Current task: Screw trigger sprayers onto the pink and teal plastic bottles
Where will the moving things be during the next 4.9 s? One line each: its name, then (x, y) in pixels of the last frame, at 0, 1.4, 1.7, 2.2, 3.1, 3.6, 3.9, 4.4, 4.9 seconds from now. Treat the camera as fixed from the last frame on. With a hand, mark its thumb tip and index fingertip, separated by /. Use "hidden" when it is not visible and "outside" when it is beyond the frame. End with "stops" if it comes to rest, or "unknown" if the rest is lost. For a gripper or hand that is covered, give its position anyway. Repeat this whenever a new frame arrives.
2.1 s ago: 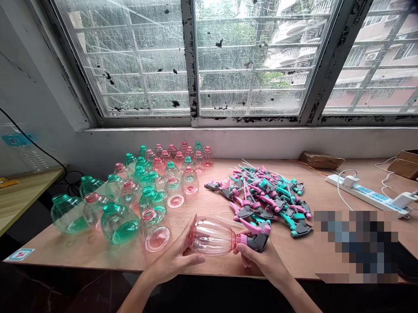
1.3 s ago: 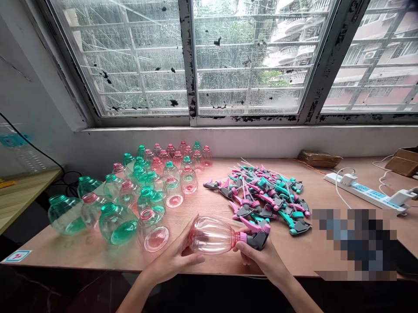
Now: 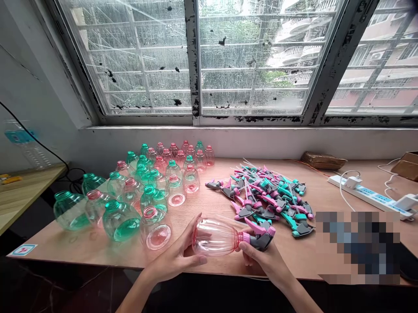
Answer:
right hand: (240, 242)/(239, 240) (240, 242)/(239, 247) (240, 243)/(239, 250) (241, 241)/(239, 246) (242, 238)/(241, 236) (243, 235)/(242, 230) (244, 235)/(242, 232) (243, 236)/(242, 236) (242, 239)/(241, 237)

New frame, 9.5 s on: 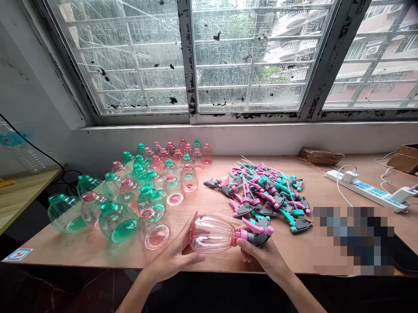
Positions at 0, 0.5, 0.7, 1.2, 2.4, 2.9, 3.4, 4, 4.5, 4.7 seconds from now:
left hand: (203, 255)/(197, 211) (202, 257)/(197, 212) (202, 252)/(198, 212) (203, 254)/(200, 214) (203, 252)/(196, 209) (211, 246)/(202, 207) (208, 247)/(199, 207) (210, 248)/(198, 208) stops
right hand: (239, 239)/(237, 238) (238, 239)/(236, 232) (239, 237)/(236, 232) (238, 239)/(240, 249) (239, 237)/(238, 241) (242, 234)/(239, 231) (239, 236)/(239, 239) (239, 238)/(241, 245) (239, 238)/(238, 234) (240, 236)/(238, 233)

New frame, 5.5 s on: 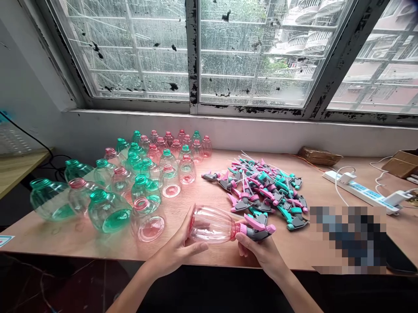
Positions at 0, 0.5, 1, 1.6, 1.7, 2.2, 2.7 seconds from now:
right hand: (238, 233)/(235, 241) (237, 232)/(235, 223) (238, 235)/(235, 237) (237, 235)/(234, 236) (236, 237)/(235, 235) stops

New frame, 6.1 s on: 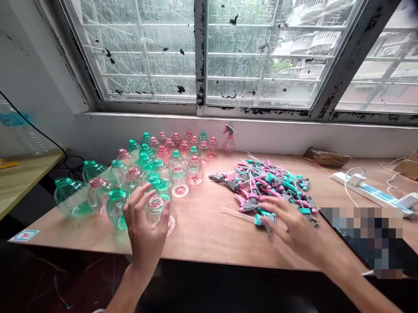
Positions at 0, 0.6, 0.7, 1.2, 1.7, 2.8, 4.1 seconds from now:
pink ribbed plastic bottle: (160, 217) (205, 216) (206, 216) (205, 216) (212, 221) (214, 227) (223, 225)
pink and grey trigger sprayer: (250, 204) (250, 204) (250, 206) (277, 190) (298, 202) (256, 229) (269, 226)
left hand: (170, 205)/(161, 194) (216, 230)/(201, 201) (216, 230)/(201, 203) (212, 228)/(200, 200) (217, 236)/(208, 202) (217, 237)/(207, 203) (219, 247)/(211, 205)
right hand: (264, 217)/(257, 207) (274, 221)/(249, 207) (271, 217)/(242, 203) (275, 195)/(273, 183) (309, 203)/(298, 198) (242, 236)/(239, 228) (251, 228)/(250, 223)

